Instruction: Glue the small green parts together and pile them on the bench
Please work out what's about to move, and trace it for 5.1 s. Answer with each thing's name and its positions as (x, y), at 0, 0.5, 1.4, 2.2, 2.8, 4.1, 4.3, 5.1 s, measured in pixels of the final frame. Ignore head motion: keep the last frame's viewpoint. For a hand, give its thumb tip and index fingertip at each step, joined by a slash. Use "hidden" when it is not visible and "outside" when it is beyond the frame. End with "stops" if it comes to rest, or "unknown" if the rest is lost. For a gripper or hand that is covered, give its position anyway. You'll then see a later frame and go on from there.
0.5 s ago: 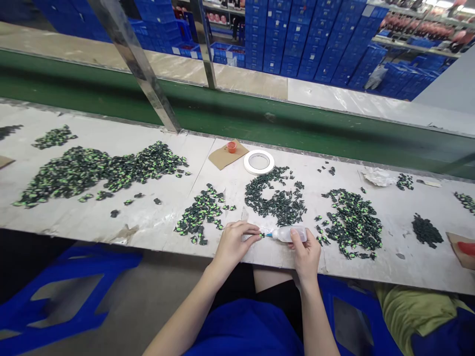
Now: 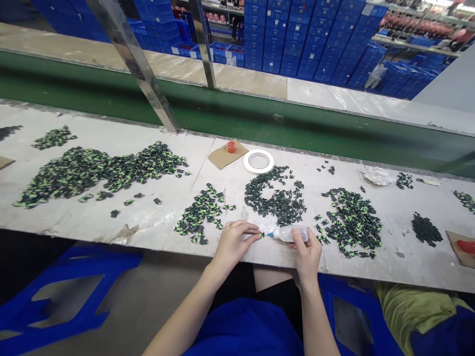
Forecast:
clear glue bottle with blue tip: (289, 234) (291, 234) (255, 225) (255, 225) (255, 225) (255, 225) (255, 225) (273, 233)
small green and black part: (262, 234) (262, 235) (246, 235) (272, 242) (273, 246) (280, 261) hidden hidden
small dark green part: hidden hidden hidden (282, 237) (275, 244) (283, 261) hidden hidden
left hand: (260, 236)/(259, 234) (260, 236)/(260, 233) (242, 235)/(246, 234) (268, 246)/(274, 242) (269, 247)/(278, 245) (277, 265)/(282, 249) (241, 242)/(244, 232) (249, 235)/(253, 238)
right hand: (293, 228)/(294, 240) (296, 229)/(296, 240) (292, 217)/(289, 212) (285, 236)/(284, 232) (277, 249)/(273, 245) (288, 261)/(287, 256) (323, 237)/(323, 235) (263, 238)/(271, 230)

